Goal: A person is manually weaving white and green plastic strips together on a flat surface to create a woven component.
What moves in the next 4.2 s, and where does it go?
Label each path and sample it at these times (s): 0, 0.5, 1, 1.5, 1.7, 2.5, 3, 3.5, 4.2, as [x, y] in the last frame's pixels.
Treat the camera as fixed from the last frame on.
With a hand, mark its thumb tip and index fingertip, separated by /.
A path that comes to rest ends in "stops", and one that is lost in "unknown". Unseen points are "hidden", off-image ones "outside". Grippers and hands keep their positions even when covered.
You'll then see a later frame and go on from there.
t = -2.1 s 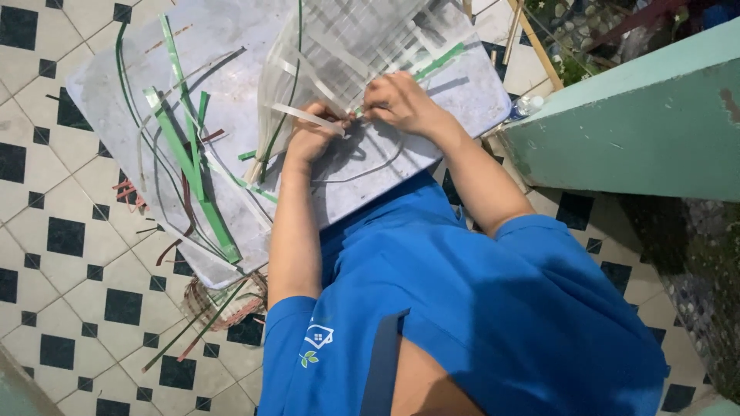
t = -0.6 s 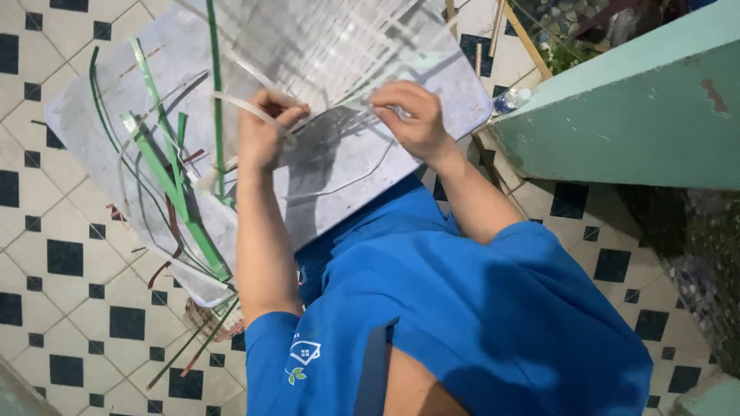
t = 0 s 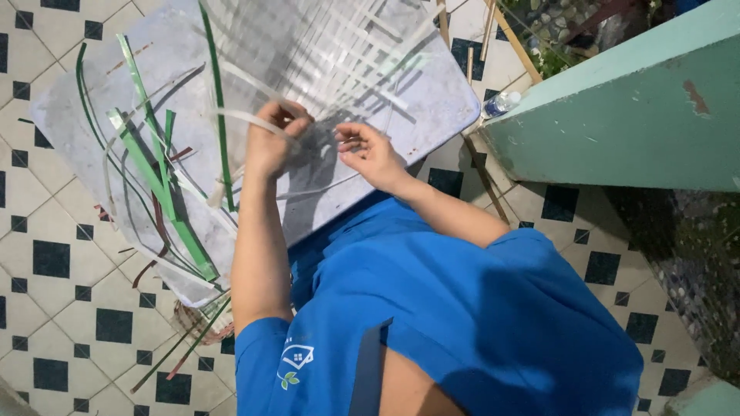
white woven plastic panel: [306, 55] [325, 77] [316, 72] [324, 69] [311, 66] [303, 59] [300, 55] [312, 71] [306, 63]
green plastic strip: [353, 95] [371, 124] [367, 121] [374, 114] [365, 107] [365, 97] [355, 93] [360, 94] [359, 101]
left hand: [310, 118]/[301, 111] [322, 154]/[326, 144] [328, 146]/[325, 124] [329, 141]/[333, 122] [329, 138]/[325, 112] [323, 132]/[323, 113] [331, 131]/[323, 109] [331, 130]/[327, 98] [330, 129]/[322, 95]
right hand: [342, 156]/[339, 127] [377, 125]/[372, 116] [362, 147]/[361, 135] [405, 79]/[406, 58] [393, 57]/[398, 44] [361, 94]/[359, 87] [352, 89]/[362, 100] [357, 94]/[364, 99] [375, 115]/[372, 111]

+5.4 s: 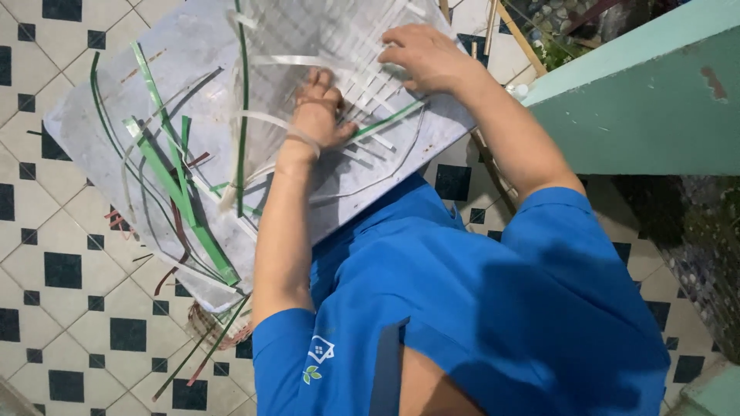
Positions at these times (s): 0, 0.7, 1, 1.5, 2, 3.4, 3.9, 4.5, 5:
white woven plastic panel: [318, 55] [320, 61] [322, 66] [324, 67] [318, 65] [322, 70] stops
left hand: [354, 127]/[338, 103] [349, 125]/[339, 93] [351, 122]/[342, 85] [349, 125]/[344, 86] [356, 139]/[343, 85] [341, 107]/[346, 88] stops
right hand: [404, 87]/[380, 57] [402, 63]/[403, 69] [401, 60]/[395, 62] [382, 113]/[383, 116] [398, 115]/[395, 107] [375, 156]/[370, 149] [386, 122]/[387, 114] [393, 97]/[398, 99] [406, 96]/[407, 110]

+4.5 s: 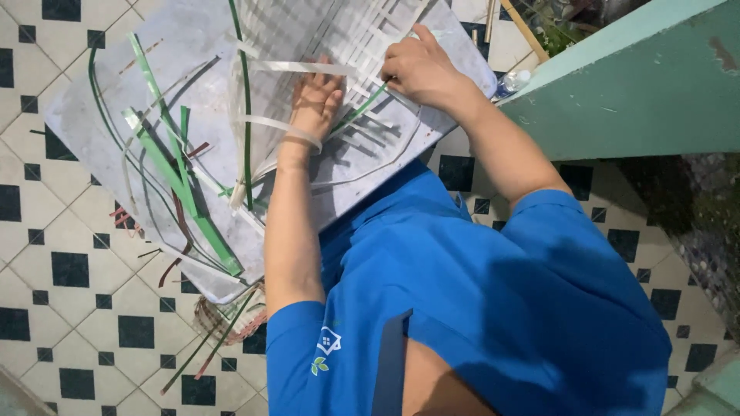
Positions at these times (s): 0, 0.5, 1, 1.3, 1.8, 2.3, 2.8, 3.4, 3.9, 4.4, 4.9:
right hand: [388, 81]/[393, 83] [400, 79]/[402, 93] [389, 89]/[382, 96] [383, 89]/[380, 92] [379, 88]/[378, 91] [384, 83]/[376, 89] [378, 86]/[377, 89] [381, 94]/[373, 92] stops

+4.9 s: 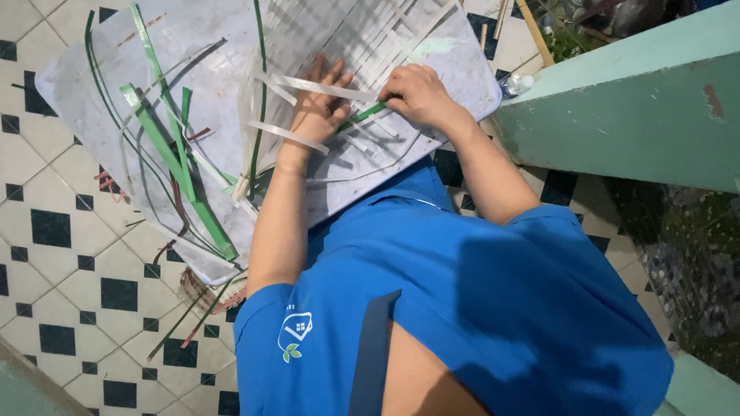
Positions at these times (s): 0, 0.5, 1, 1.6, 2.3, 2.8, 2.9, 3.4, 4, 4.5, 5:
white woven plastic panel: [330, 57] [332, 56] [319, 52] [327, 54] [324, 51] [332, 55] [334, 54] [319, 42] [324, 43] stops
green plastic strip: [371, 111] [371, 109] [368, 105] [367, 101] [378, 94] [392, 88] [394, 87] [383, 73] [394, 70] [381, 57] [394, 64]
left hand: [346, 103]/[353, 75] [353, 109]/[354, 78] [362, 117]/[350, 81] [359, 113]/[350, 70] [361, 111]/[357, 73] [370, 113]/[360, 72] [369, 112]/[358, 72] [372, 99]/[351, 63] [380, 99]/[366, 62] [369, 92]/[364, 64] [379, 98]/[368, 68]
right hand: [385, 104]/[380, 100] [384, 102]/[384, 96] [381, 97]/[378, 89] [373, 88]/[379, 84] [391, 83]/[387, 68] [414, 48]/[420, 25] [409, 53]/[411, 34] [395, 45]/[388, 26] [415, 57]/[417, 55] [398, 83]/[404, 79] [404, 37]/[414, 12]

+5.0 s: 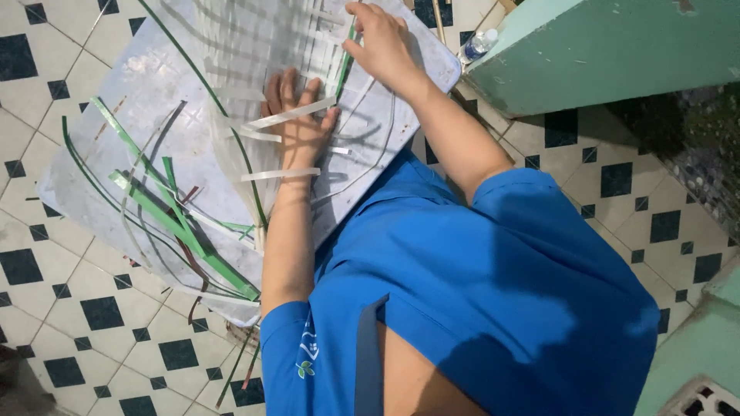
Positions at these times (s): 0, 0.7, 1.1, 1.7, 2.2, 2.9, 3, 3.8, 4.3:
white woven plastic panel: [272, 79] [265, 86] [258, 87] [262, 83] stops
green plastic strip: [345, 68] [332, 80] [327, 89] [330, 83] [328, 82] [331, 86] [328, 86] [334, 82] [336, 93]
left hand: [339, 106]/[319, 82] [332, 109]/[313, 83] [308, 100]/[306, 81] [327, 108]/[312, 81] [328, 108]/[313, 85] [328, 110]/[316, 78] [329, 109]/[317, 74] [332, 111]/[322, 79] [335, 111]/[321, 80]
right hand: [345, 40]/[346, 13] [333, 52]/[334, 53] [326, 54]/[328, 55] [329, 55]/[334, 56] [352, 85]/[331, 55] [352, 81]/[325, 70] [353, 80]/[325, 75] [353, 58]/[358, 62] [346, 81]/[344, 81]

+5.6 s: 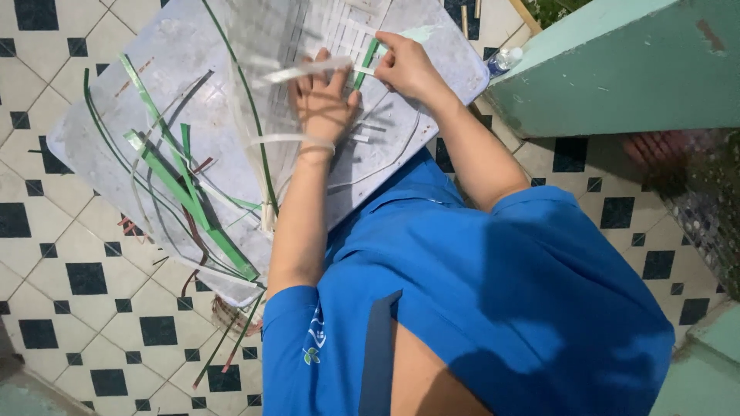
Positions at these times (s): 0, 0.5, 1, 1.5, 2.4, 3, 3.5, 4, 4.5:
white woven plastic panel: [293, 60] [287, 55] [283, 51] [284, 50] [289, 49] [283, 44] [285, 47] [290, 54] [279, 62]
green plastic strip: [363, 68] [365, 64] [367, 67] [366, 65] [371, 60] [366, 69] [372, 57] [377, 55] [383, 67]
left hand: [357, 93]/[346, 61] [358, 93]/[350, 62] [360, 92]/[359, 50] [363, 89]/[362, 56] [370, 81]/[363, 58] [357, 100]/[360, 61] [360, 94]/[361, 63] [366, 83]/[359, 65] [360, 85]/[359, 64]
right hand: [377, 71]/[375, 32] [374, 65]/[373, 34] [376, 61]/[376, 55] [373, 70]/[377, 52] [372, 79]/[373, 44] stops

